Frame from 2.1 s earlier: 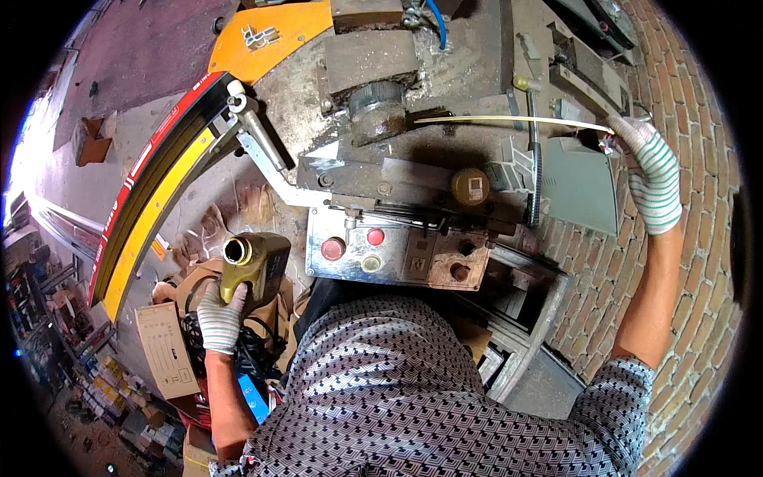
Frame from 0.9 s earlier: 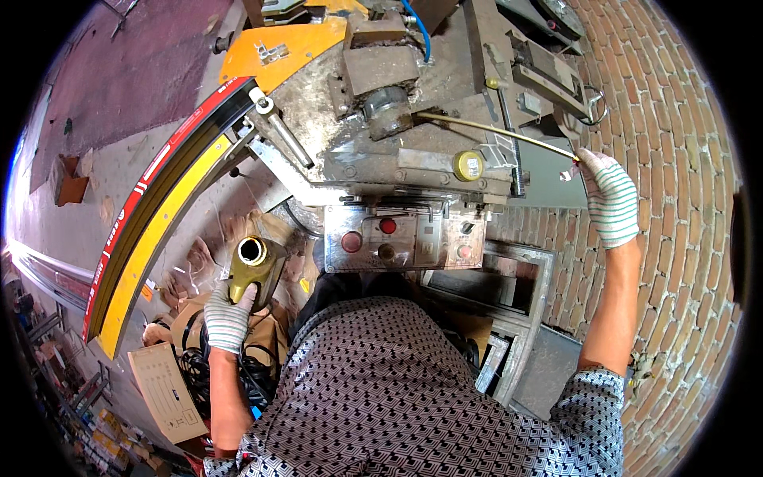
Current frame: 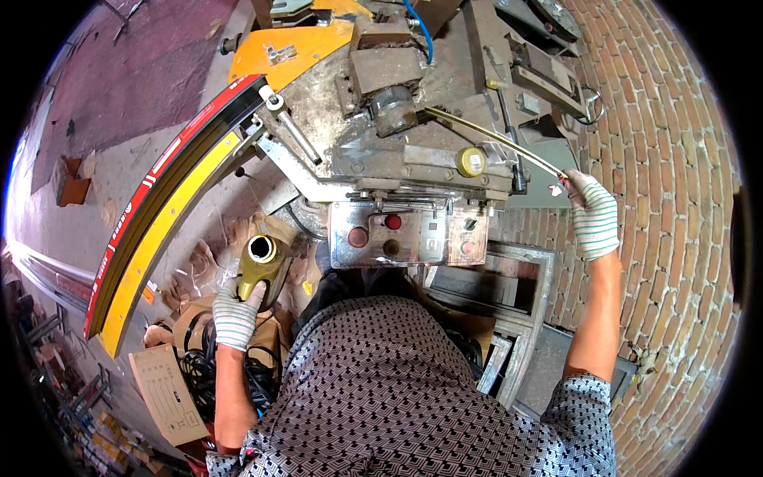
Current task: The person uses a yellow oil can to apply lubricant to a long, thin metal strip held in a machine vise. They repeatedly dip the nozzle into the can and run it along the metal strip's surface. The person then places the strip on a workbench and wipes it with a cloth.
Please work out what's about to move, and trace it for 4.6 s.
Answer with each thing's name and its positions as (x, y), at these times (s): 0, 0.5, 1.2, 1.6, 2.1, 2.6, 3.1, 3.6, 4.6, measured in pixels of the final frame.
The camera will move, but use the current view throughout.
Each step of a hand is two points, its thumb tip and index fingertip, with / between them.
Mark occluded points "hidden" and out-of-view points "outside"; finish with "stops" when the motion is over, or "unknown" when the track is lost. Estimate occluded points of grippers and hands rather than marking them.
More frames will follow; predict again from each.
olive-gold plastic oil jug: (263, 268) (264, 268) (264, 266) (261, 261) (253, 271) (260, 269) (287, 258) (298, 257) (280, 228)
long thin metal strip: (497, 137) (497, 143) (465, 163) (380, 223) (348, 226) (328, 229) (322, 237) (391, 228) (447, 150)
left hand: (262, 287)/(249, 279) (264, 287)/(254, 280) (264, 287)/(254, 280) (260, 290)/(245, 282) (253, 298)/(232, 294) (260, 296)/(235, 282) (285, 291)/(257, 263) (289, 290)/(268, 265) (272, 254)/(251, 245)
right hand: (569, 187)/(565, 173) (562, 199)/(560, 189) (519, 235)/(510, 233) (475, 237)/(467, 234) (446, 200)/(444, 198) (392, 198)/(398, 196) (347, 226)/(352, 224) (473, 204)/(467, 206) (533, 168)/(524, 176)

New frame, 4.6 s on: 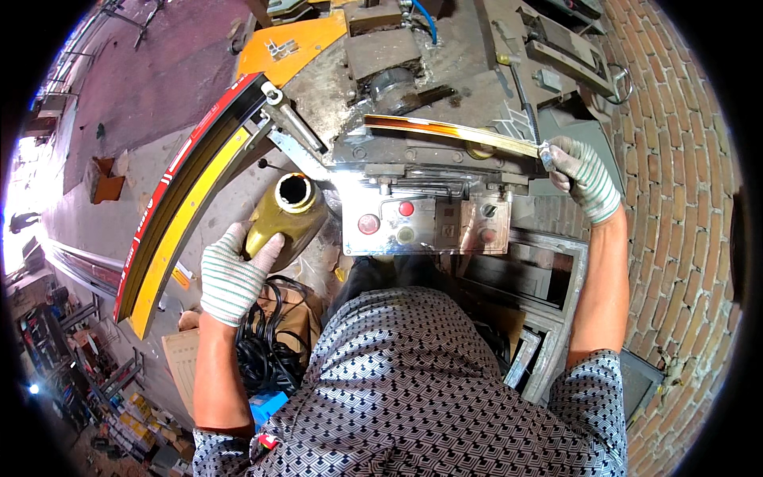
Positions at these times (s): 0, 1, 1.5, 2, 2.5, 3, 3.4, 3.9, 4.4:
olive-gold plastic oil jug: (287, 217) (278, 262) (278, 262) (276, 263) (276, 265) (279, 264) (280, 261) stops
long thin metal strip: (458, 131) (497, 116) (483, 120) (481, 122) (495, 119) (499, 122) (501, 125) (497, 139) (495, 144)
left hand: (279, 242)/(261, 233) (270, 280)/(260, 273) (272, 279)/(261, 272) (271, 281)/(261, 274) (272, 282)/(262, 274) (275, 281)/(264, 275) (276, 280)/(265, 277) (277, 279)/(267, 272) (274, 279)/(263, 269)
right hand: (552, 148)/(543, 157) (586, 120)/(586, 131) (578, 120)/(575, 134) (577, 124)/(573, 136) (589, 128)/(585, 142) (593, 135)/(591, 149) (592, 148)/(592, 164) (583, 177)/(578, 191) (570, 201)/(561, 207)

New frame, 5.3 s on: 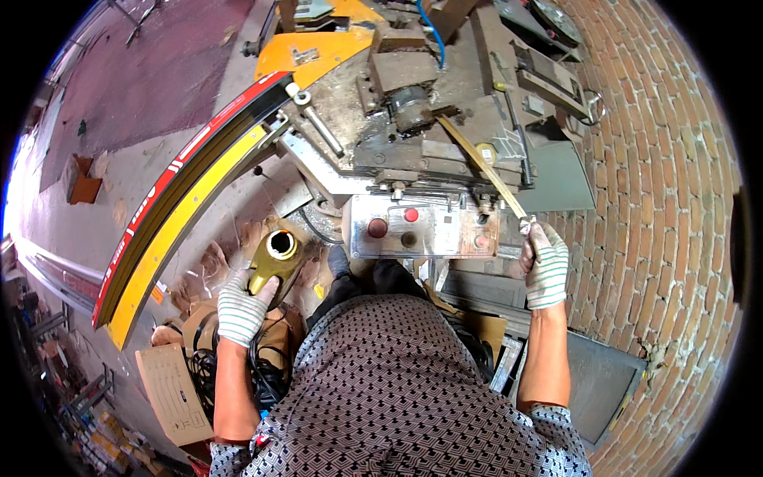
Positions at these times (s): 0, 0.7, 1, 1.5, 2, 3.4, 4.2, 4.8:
olive-gold plastic oil jug: (278, 264) (278, 273) (286, 272) (296, 279) (300, 282) (284, 265) (275, 258) (247, 269)
long thin metal strip: (484, 166) (499, 144) (501, 138) (498, 119) (498, 113) (495, 139) (249, 192) (204, 313)
left hand: (272, 282)/(261, 276) (273, 287)/(263, 282) (277, 287)/(267, 283) (286, 294)/(276, 292) (293, 299)/(282, 295) (281, 281)/(271, 276) (282, 284)/(262, 260) (264, 305)/(274, 303)
right hand: (538, 221)/(528, 227) (567, 178)/(560, 191) (569, 165)/(563, 175) (563, 128)/(560, 138) (568, 110)/(566, 124) (562, 188)/(553, 190) (359, 242)/(352, 238) (258, 298)/(249, 286)

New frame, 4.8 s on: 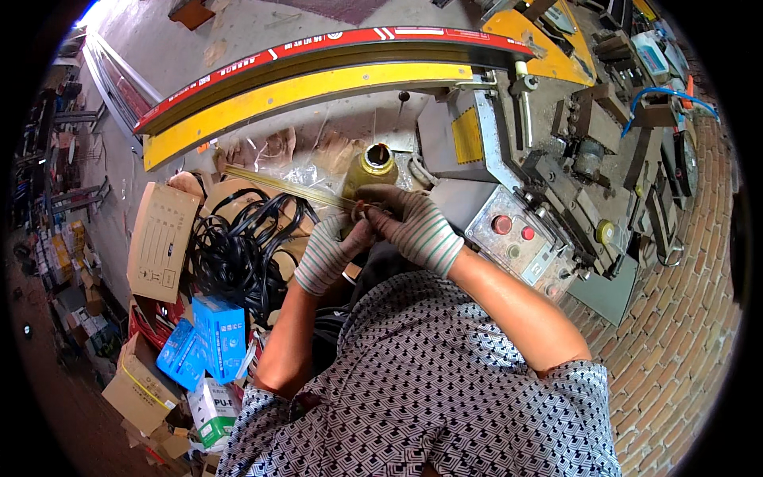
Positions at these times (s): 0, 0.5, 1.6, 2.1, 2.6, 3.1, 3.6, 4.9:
olive-gold plastic oil jug: (370, 176) (356, 176) (358, 199) (346, 194) (341, 194) (334, 207) (337, 204) (332, 197)
long thin metal strip: (292, 188) (275, 180) (284, 186) (285, 189) (288, 197) (292, 197) (292, 188) (285, 188)
round gold jug cap: (606, 231) (606, 231) (599, 228) (605, 222) (382, 171) (338, 172) (331, 170) (338, 170)
left hand: (367, 221)/(370, 225) (323, 207)/(338, 206) (323, 204)/(331, 196) (334, 220)/(337, 213) (350, 234)/(356, 234) (360, 253)/(363, 249) (349, 235)/(353, 230) (346, 239)/(349, 236)
right hand: (370, 211)/(363, 194) (338, 209)/(337, 179) (596, 234)/(615, 219) (597, 227)/(614, 205) (386, 189)/(376, 151) (358, 183)/(333, 177) (321, 187)/(346, 158) (332, 182)/(353, 156)

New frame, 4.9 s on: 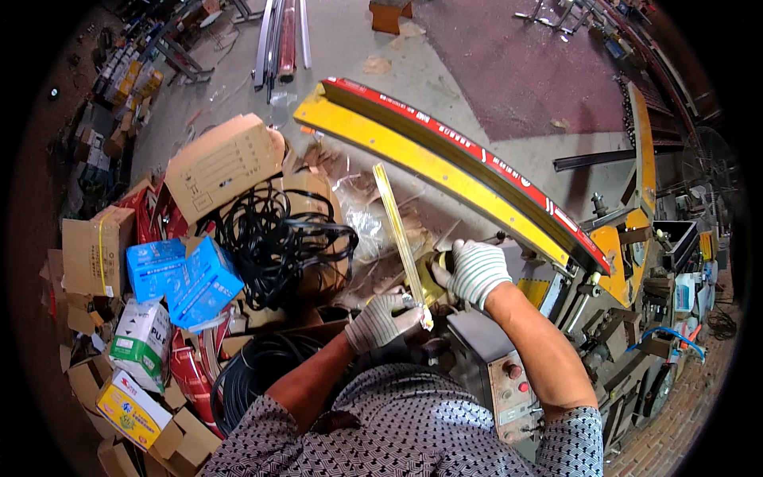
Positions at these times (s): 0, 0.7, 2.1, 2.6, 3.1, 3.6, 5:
olive-gold plastic oil jug: (429, 277) (428, 273) (397, 258) (328, 270) (276, 275) (258, 210) (236, 130)
long thin metal strip: (401, 242) (401, 238) (354, 232) (266, 245) (201, 249) (198, 184) (188, 106)
round gold jug cap: (446, 261) (445, 259) (407, 244) (304, 223) (235, 225) (232, 165) (223, 94)
left hand: (417, 313)/(418, 312) (418, 311)/(420, 312) (384, 297)/(385, 299) (300, 271)/(308, 271) (234, 258)/(239, 255) (221, 202)/(229, 202) (206, 124)/(213, 125)
right hand: (438, 267)/(462, 260) (442, 271)/(462, 256) (432, 256)/(450, 238) (509, 281)/(516, 268) (532, 269)/(540, 255) (514, 147)/(517, 145) (403, 127)/(409, 142)

